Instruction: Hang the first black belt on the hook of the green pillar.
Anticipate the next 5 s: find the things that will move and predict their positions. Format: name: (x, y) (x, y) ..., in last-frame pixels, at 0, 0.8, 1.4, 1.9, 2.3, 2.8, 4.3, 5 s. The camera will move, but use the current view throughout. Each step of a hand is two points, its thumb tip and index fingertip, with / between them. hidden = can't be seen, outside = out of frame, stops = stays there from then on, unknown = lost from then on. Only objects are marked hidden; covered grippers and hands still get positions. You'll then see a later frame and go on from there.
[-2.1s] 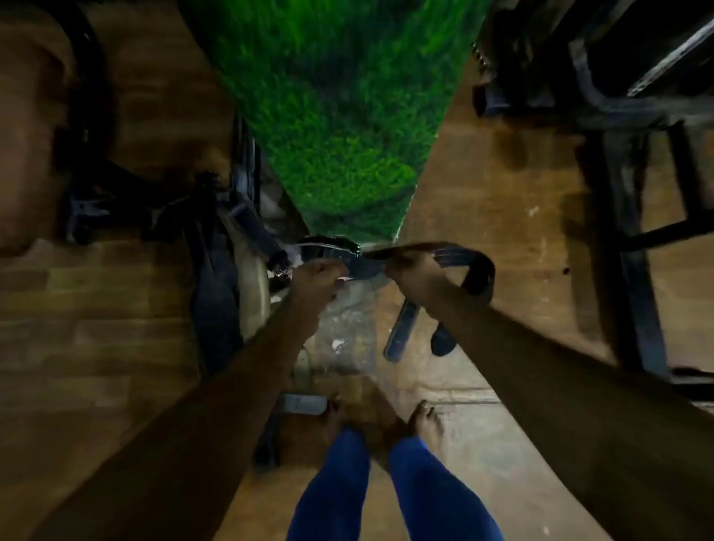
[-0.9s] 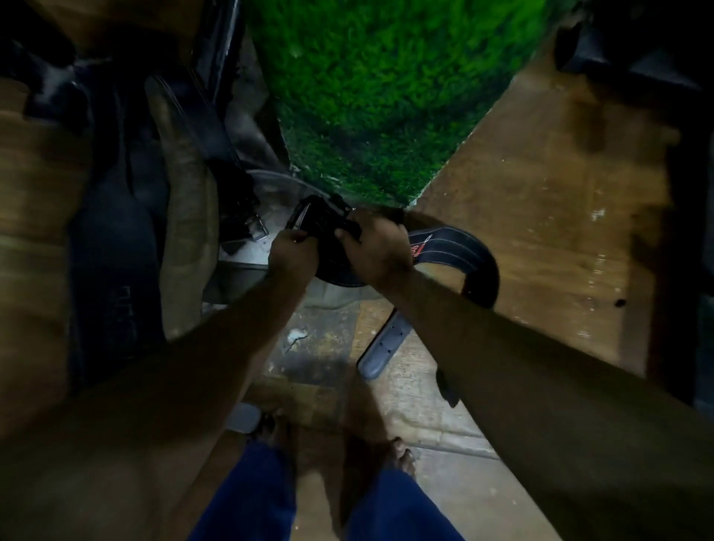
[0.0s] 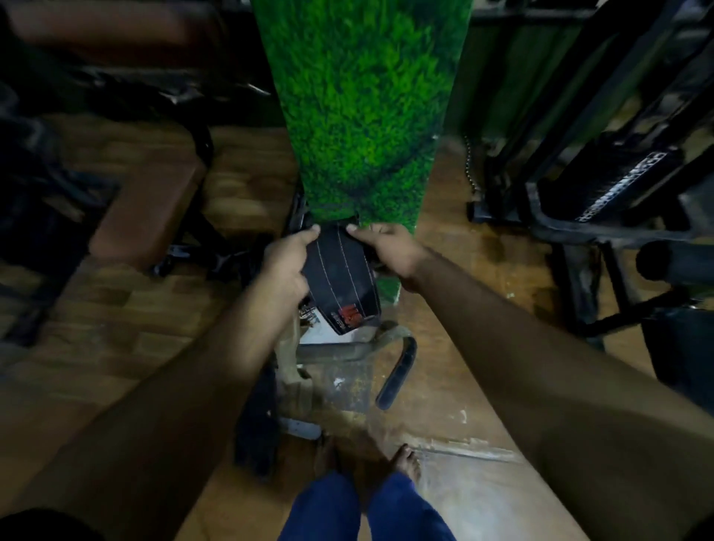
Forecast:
wide black belt with red USI logo: (348, 312) (215, 365) (281, 64) (254, 60) (333, 2) outside outside (347, 105)
left hand: (322, 230)/(325, 236) outside unknown
right hand: (349, 230)/(362, 247) outside unknown

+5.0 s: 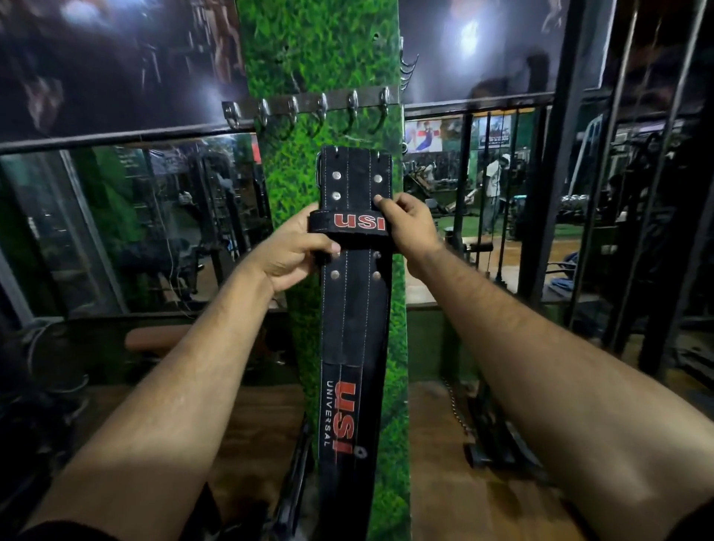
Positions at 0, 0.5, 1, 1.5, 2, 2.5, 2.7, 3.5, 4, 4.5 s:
wide black belt with red USI logo: (349, 422) (364, 395) (395, 361) (396, 347) (395, 343) (387, 348) (390, 354) (391, 349) (396, 367) (401, 371)
left hand: (338, 254)/(346, 217) (337, 163)/(350, 182) (347, 134)/(361, 144) (360, 106)/(366, 127) (369, 152)/(381, 160) (381, 249)/(383, 244) (383, 278)/(385, 276) (381, 404)/(379, 411) (380, 457)/(367, 470) (367, 504)/(362, 512)
right hand: (374, 202)/(390, 216) (369, 174)/(368, 182) (393, 136)/(391, 158) (399, 111)/(398, 138) (409, 158)/(400, 175) (394, 263)/(390, 261) (393, 290)/(391, 290) (383, 399)/(403, 422) (387, 456)/(398, 472) (388, 520)/outside

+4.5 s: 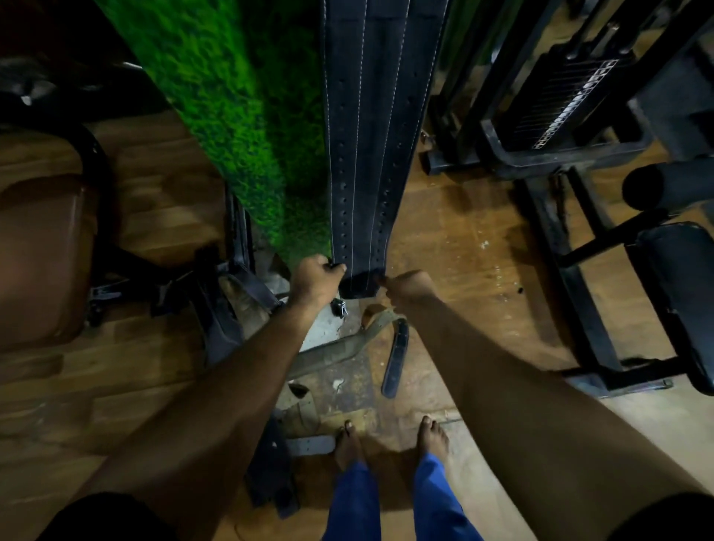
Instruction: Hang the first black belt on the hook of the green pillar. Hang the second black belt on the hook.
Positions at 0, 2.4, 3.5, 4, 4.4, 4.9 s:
wide black belt with red USI logo: (377, 45) outside stops
plain black belt with white stitching: hidden (312, 301) outside hidden hidden hidden
left hand: (344, 266)/(337, 274) (310, 301)/(305, 311) (274, 201)/(265, 220) unknown
right hand: (374, 276)/(388, 296) (321, 306)/(323, 311) (309, 167)/(312, 190) unknown

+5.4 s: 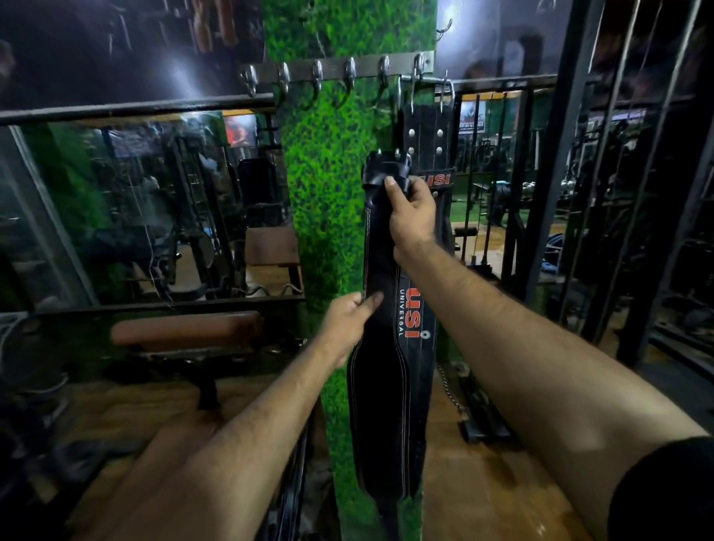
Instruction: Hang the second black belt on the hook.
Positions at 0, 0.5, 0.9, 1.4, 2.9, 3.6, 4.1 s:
plain black belt with white stitching: (380, 385) (371, 385) (353, 396) (342, 404) (327, 403) (409, 358) (394, 335)
left hand: (383, 290)/(380, 296) (363, 255)/(367, 263) (337, 227)/(334, 242) (319, 251)/(323, 256) (335, 246)/(328, 228) (353, 179)/(367, 183) (368, 134)/(378, 144)
right hand: (389, 185)/(391, 189) (373, 198)/(372, 204) (343, 265)/(358, 281) (330, 357)/(361, 359) (360, 216)/(370, 228) (370, 187)/(396, 181) (393, 139)/(392, 144)

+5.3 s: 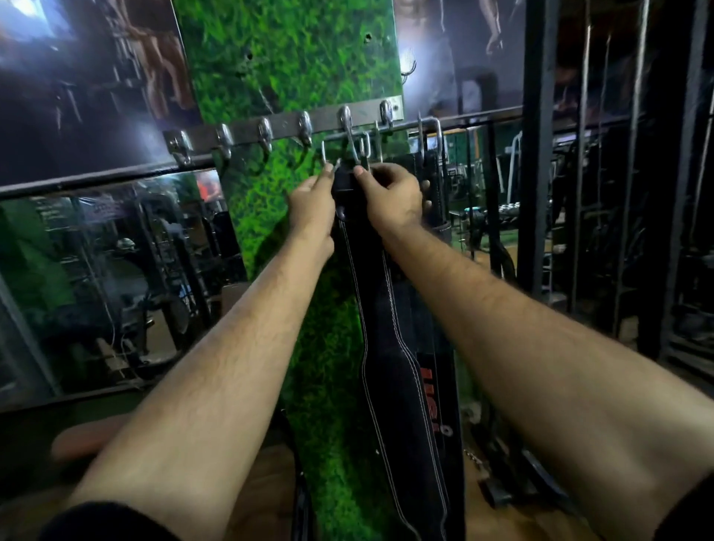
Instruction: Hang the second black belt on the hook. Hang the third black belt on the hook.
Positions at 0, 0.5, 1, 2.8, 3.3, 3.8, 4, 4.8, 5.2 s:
plain black belt with white stitching: (397, 396) (389, 408) (394, 404) (400, 456) stops
left hand: (334, 168)/(345, 179) (363, 275)/(360, 272) (385, 399)/(377, 400) outside outside outside outside outside outside
right hand: (356, 163)/(365, 172) (368, 276)/(372, 286) (397, 408)/(394, 393) outside outside outside outside outside outside

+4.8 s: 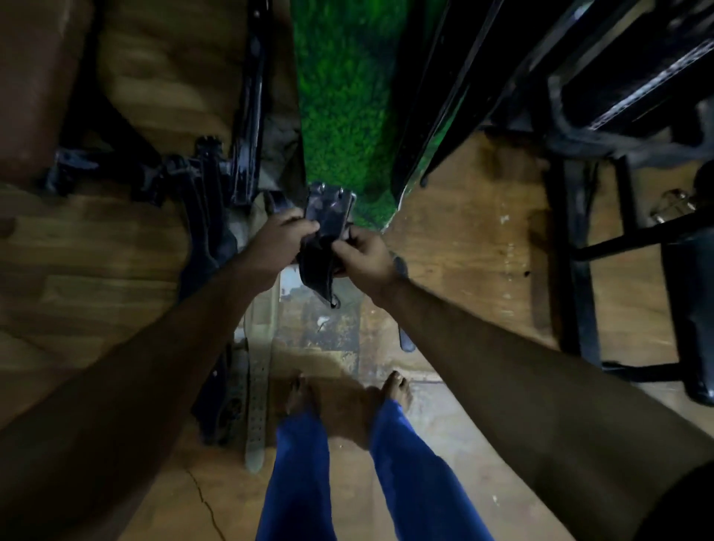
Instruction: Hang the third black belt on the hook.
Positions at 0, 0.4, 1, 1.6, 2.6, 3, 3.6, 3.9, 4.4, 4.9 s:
left hand: (318, 228)/(314, 231) outside unknown
right hand: (329, 244)/(330, 252) outside unknown

